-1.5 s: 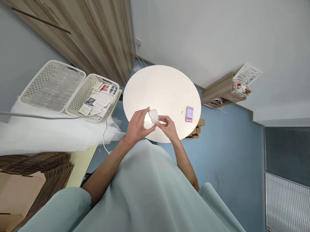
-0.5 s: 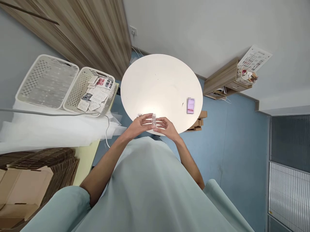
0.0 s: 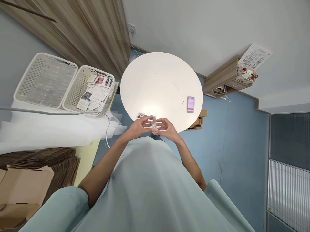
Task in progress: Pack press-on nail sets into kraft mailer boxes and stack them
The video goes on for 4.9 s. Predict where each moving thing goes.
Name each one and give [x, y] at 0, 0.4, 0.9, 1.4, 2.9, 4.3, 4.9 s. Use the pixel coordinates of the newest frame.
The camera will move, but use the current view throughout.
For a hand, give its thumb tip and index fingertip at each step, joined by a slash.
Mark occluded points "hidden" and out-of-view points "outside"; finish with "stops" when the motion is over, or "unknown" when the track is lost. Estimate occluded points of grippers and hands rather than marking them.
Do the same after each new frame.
clear plastic hinged case: [154, 124] [152, 124] [150, 125] [151, 124] [150, 119] [150, 122] [122, 124]
left hand: [158, 130]/[157, 118] [155, 131]/[155, 119] [153, 132]/[153, 119] [153, 132]/[154, 118] [150, 113]/[155, 118] [148, 123]/[147, 120] [121, 126]/[119, 123]
right hand: [153, 133]/[156, 121] [151, 135]/[154, 120] [149, 136]/[148, 119] [149, 136]/[150, 120] [148, 129]/[150, 109] [153, 114]/[154, 116] [144, 117]/[145, 113]

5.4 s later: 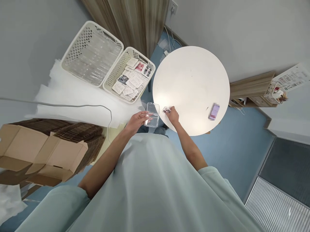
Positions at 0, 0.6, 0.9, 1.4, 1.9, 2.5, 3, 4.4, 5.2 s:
clear plastic hinged case: [152, 115] [178, 114] [188, 116] [192, 120] [193, 125] [190, 122] [181, 119] [162, 108] [163, 106]
card of dark press-on nails: [167, 110] [182, 120] [189, 123] [195, 128] [197, 127] [188, 123] [182, 119] [163, 108] [162, 106]
left hand: [152, 117]/[149, 113] [176, 115]/[175, 112] [187, 117]/[186, 114] [192, 121]/[191, 118] [190, 117]/[191, 118] [191, 121]/[185, 113] [181, 122]/[175, 118] [160, 111]/[159, 108] [165, 120]/[164, 117]
right hand: [167, 112]/[169, 110] [183, 118]/[185, 115] [189, 122]/[189, 117] [205, 113]/[201, 112] [203, 131]/[200, 129] [196, 129]/[191, 128] [185, 124]/[182, 125] [168, 113]/[168, 113] [185, 119]/[184, 118]

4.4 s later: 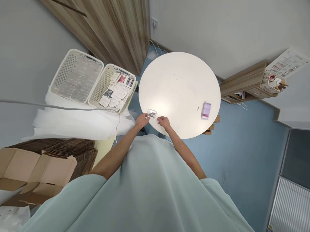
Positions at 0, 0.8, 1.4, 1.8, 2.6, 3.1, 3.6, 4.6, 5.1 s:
white foam wrap sheet: hidden hidden hidden hidden hidden [83, 117] [88, 122] [156, 113] [176, 111]
left hand: [149, 118]/[149, 115] [152, 126]/[152, 123] [118, 128]/[115, 124] [97, 122]/[89, 115] [104, 120]/[101, 115] [103, 123]/[107, 121] [97, 124]/[101, 122] [159, 120]/[158, 117] [173, 115]/[172, 114]
right hand: [158, 118]/[157, 119] [174, 122]/[174, 122] [154, 125]/[156, 124] [133, 129]/[137, 127] [116, 130]/[121, 128] [117, 132]/[122, 130] [104, 131]/[112, 125] [163, 127]/[167, 125] [182, 116]/[182, 120]

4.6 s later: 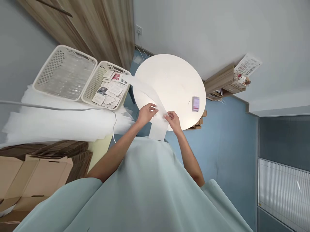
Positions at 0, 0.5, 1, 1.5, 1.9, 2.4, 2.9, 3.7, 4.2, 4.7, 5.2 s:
white foam wrap sheet: [155, 103] [172, 103] [174, 105] [170, 105] [169, 105] [170, 106] stops
left hand: [158, 110]/[156, 108] [169, 106]/[168, 106] [174, 108]/[172, 109] [169, 109]/[169, 109] [169, 108]/[169, 106] [165, 108]/[167, 103] [167, 106]/[165, 105] [172, 107]/[168, 109] [172, 109]/[169, 109] [170, 108]/[168, 110] [163, 109]/[160, 107]
right hand: [164, 114]/[166, 114] [178, 106]/[177, 111] [176, 107]/[173, 110] [174, 105]/[171, 108] [170, 105]/[169, 107] [168, 107]/[166, 111] [171, 106]/[169, 109] [173, 105]/[172, 107] [176, 104]/[170, 108] [171, 109]/[172, 112] [181, 111]/[181, 112]

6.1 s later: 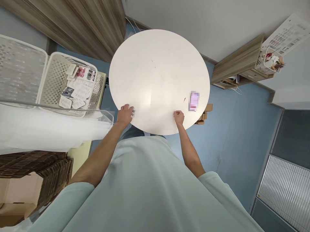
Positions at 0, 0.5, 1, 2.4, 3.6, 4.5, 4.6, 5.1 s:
clear plastic hinged case: [131, 113] [146, 115] [160, 121] hidden hidden hidden hidden hidden
card of dark press-on nails: [132, 113] [146, 115] [160, 121] hidden hidden hidden hidden hidden
white foam wrap sheet: [162, 105] [162, 108] [169, 108] [157, 106] [160, 107] [159, 101] [160, 100] [161, 98]
left hand: [131, 117]/[134, 108] [146, 120]/[147, 110] [160, 125]/[160, 116] [152, 120]/[152, 120] [157, 131]/[161, 121] [155, 116]/[154, 115] [154, 114]/[153, 114] [156, 113]/[160, 109]
right hand: [175, 112]/[174, 112] [174, 117]/[175, 116] [173, 122]/[174, 121] [154, 124]/[155, 125] [160, 120]/[162, 120] [162, 116]/[162, 116] [162, 115]/[162, 115] [161, 114]/[158, 111]

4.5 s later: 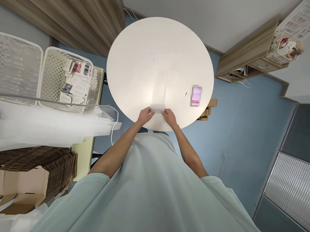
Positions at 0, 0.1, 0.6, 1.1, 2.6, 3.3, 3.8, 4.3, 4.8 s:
white foam wrap sheet: [159, 97] [160, 95] [160, 93] [159, 105] [156, 109] [156, 107] [154, 116] [155, 107] [153, 111]
left hand: [154, 112]/[154, 111] [154, 110]/[153, 110] [156, 108]/[160, 104] [158, 120]/[157, 112] [155, 116]/[155, 114] [154, 113]/[158, 109] [151, 120]/[154, 116] [153, 109]/[153, 104] [151, 115]/[146, 113]
right hand: [162, 112]/[162, 112] [162, 111]/[162, 111] [161, 110]/[158, 107] [158, 121]/[158, 116] [160, 117]/[160, 114] [158, 115]/[157, 109] [155, 122]/[155, 116] [158, 107]/[156, 104] [159, 112]/[159, 107]

